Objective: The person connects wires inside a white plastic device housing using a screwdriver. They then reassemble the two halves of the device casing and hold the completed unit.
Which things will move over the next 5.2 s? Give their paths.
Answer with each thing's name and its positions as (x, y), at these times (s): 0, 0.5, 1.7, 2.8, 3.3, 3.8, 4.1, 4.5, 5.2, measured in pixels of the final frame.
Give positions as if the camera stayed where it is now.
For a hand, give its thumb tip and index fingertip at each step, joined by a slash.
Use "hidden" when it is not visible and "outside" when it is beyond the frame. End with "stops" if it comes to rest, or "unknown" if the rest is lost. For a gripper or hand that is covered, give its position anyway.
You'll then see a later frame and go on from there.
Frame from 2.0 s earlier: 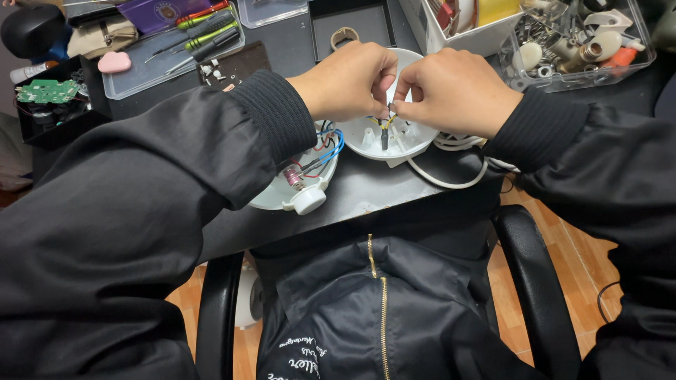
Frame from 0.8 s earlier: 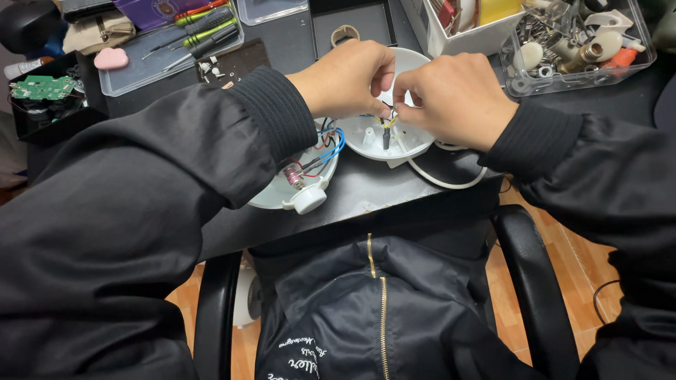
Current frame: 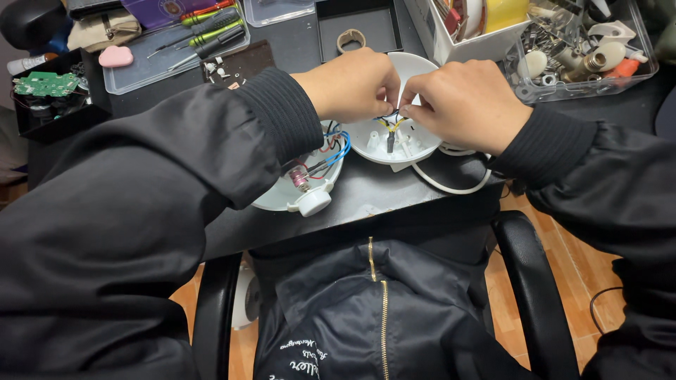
left hand: (386, 105)/(388, 113) (384, 97)/(382, 105) (396, 102)/(389, 107) (398, 107)/(386, 109) (398, 104)/(382, 112) (395, 94)/(386, 115) (391, 105)/(386, 106) (384, 108)/(385, 108) (387, 113)/(386, 111)
right hand: (407, 107)/(412, 104) (407, 108)/(409, 105) (415, 107)/(421, 110) (407, 109)/(412, 107) (408, 122)/(410, 111) (407, 109)/(414, 108) stops

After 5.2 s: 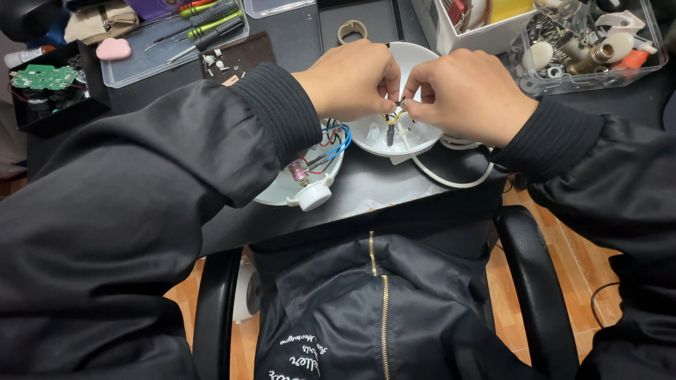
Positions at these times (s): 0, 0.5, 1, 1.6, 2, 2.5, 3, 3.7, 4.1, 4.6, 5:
right hand: (411, 104)/(414, 102) (407, 100)/(414, 93) (406, 101)/(409, 101) (407, 99)/(407, 105) (405, 98)/(404, 104) (402, 90)/(430, 90) (400, 95)/(413, 103) (401, 106)/(412, 110) (400, 102)/(410, 106) (396, 100)/(425, 107) (396, 108)/(426, 108)

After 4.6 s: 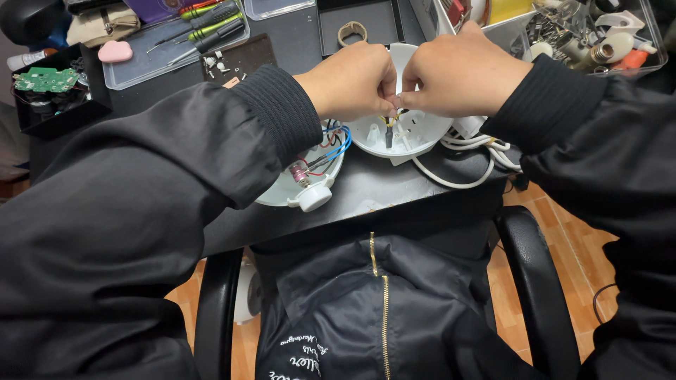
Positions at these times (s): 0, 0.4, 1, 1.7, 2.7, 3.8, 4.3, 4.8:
white round upper housing with knob: (303, 172) (303, 172) (303, 172) (303, 172) (303, 172) (267, 145) stops
white bowl-shaped base housing with wires and cord: (397, 121) (397, 121) (397, 121) (397, 121) (397, 121) (388, 148) stops
left hand: (391, 113)/(384, 108) (388, 111)/(381, 111) (388, 115)/(383, 111) (393, 109)/(377, 108) (294, 253)/(218, 109) (216, 202)/(190, 109) (244, 215)/(191, 99) (252, 216)/(192, 95)
right hand: (397, 101)/(425, 108) (397, 109)/(427, 109) (398, 108)/(429, 105) (407, 100)/(427, 102) (450, 103)/(453, 27) (400, 113)/(391, 78) (351, 83)/(341, 98) (342, 96)/(323, 84)

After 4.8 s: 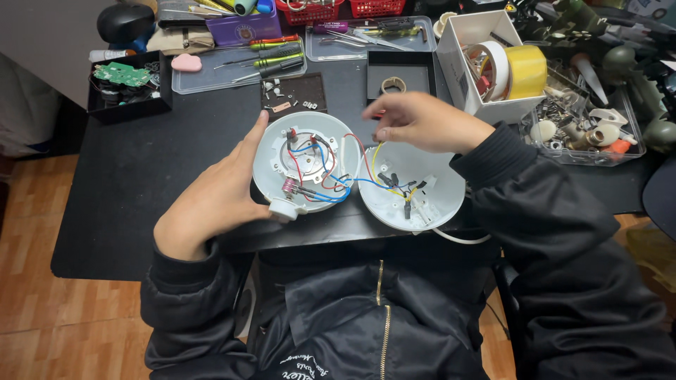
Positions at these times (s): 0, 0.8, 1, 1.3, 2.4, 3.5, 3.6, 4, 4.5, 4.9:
white round upper housing with knob: (306, 164) (306, 162) (309, 158) (308, 157) (312, 141) (314, 151) (317, 153) (313, 163) (334, 193) (355, 199)
white bowl-shaped base housing with wires and cord: (411, 183) (411, 183) (411, 183) (411, 183) (415, 178) (409, 176) (409, 176) (404, 173) (395, 196) (409, 218)
left hand: (288, 220)/(263, 111) (295, 219)/(289, 124) (294, 211)/(281, 107) (291, 211)/(264, 104) (329, 201)/(275, 95) (339, 218)/(288, 109) (338, 221)/(293, 114) (332, 230)/(310, 128) (311, 249)/(368, 171) (309, 250)/(405, 171)
right hand: (380, 134)/(365, 122) (416, 165)/(417, 161) (413, 168)/(419, 160) (428, 161)/(431, 142) (455, 147)/(437, 124) (384, 230)/(418, 159) (388, 229)/(416, 191) (406, 212)/(418, 223) (435, 198)/(414, 212) (431, 198)/(417, 214)

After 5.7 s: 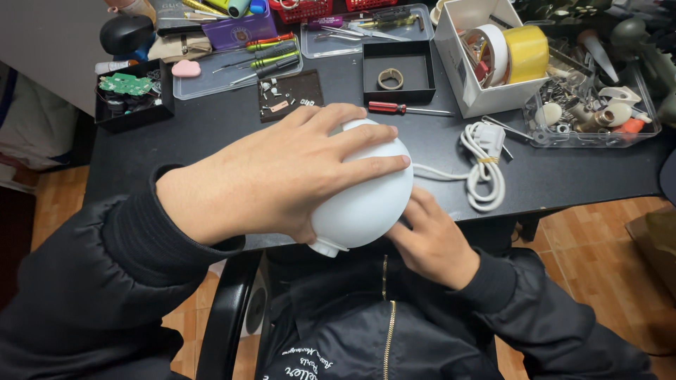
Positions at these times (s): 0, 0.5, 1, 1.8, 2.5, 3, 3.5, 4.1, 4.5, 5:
white round upper housing with knob: (361, 188) (370, 201) (377, 206) (378, 207) (378, 205) (356, 196) (350, 196) (352, 197) (354, 196) (369, 188)
white bowl-shaped base housing with wires and cord: (394, 240) (387, 257) (392, 254) (394, 251) (392, 252) (348, 242) (303, 231) (303, 234) (308, 232) (327, 230)
left hand: (302, 239)/(400, 163) (319, 251)/(401, 169) (343, 253)/(413, 173) (353, 254)/(411, 170) (344, 257)/(414, 169) (331, 261)/(339, 126) (329, 259)/(310, 138) (325, 267)/(307, 138) (337, 263)/(308, 142) (356, 258)/(322, 147)
right hand: (386, 225)/(381, 219) (380, 272)/(398, 186) (388, 257)/(429, 205) (388, 256)/(426, 174) (389, 269)/(424, 179) (369, 262)/(388, 159) (365, 252)/(381, 163) (370, 251)/(394, 171) (374, 250)/(393, 174) (393, 238)/(409, 159)

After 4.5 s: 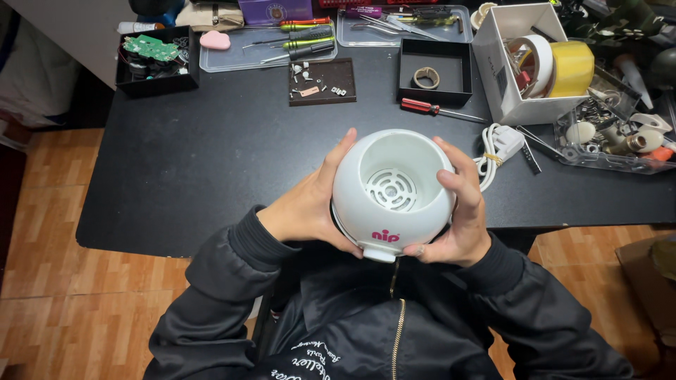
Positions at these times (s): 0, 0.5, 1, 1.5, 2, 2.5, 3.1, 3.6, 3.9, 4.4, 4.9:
white round upper housing with knob: (392, 193) (406, 187) (406, 186) (408, 185) (409, 185) (409, 186) (411, 184) stops
white bowl-shaped base housing with wires and cord: (340, 224) (357, 225) (358, 224) (359, 225) (358, 225) (359, 223) (360, 222) (362, 223) (368, 225) stops
left hand: (362, 258)/(350, 132) (380, 256)/(361, 139) (383, 253)/(361, 137) (387, 252)/(364, 133) (383, 249)/(358, 131) (387, 251)/(364, 133) (387, 250)/(365, 135) (388, 250)/(365, 134) (368, 223)/(365, 138) (357, 207)/(364, 138) (357, 201)/(366, 136)
right hand: (406, 250)/(441, 175) (425, 240)/(457, 162) (422, 240)/(455, 158) (423, 242)/(459, 159) (423, 242)/(461, 158) (425, 242)/(462, 157) (432, 240)/(463, 155) (434, 238)/(463, 152) (436, 234)/(462, 149) stops

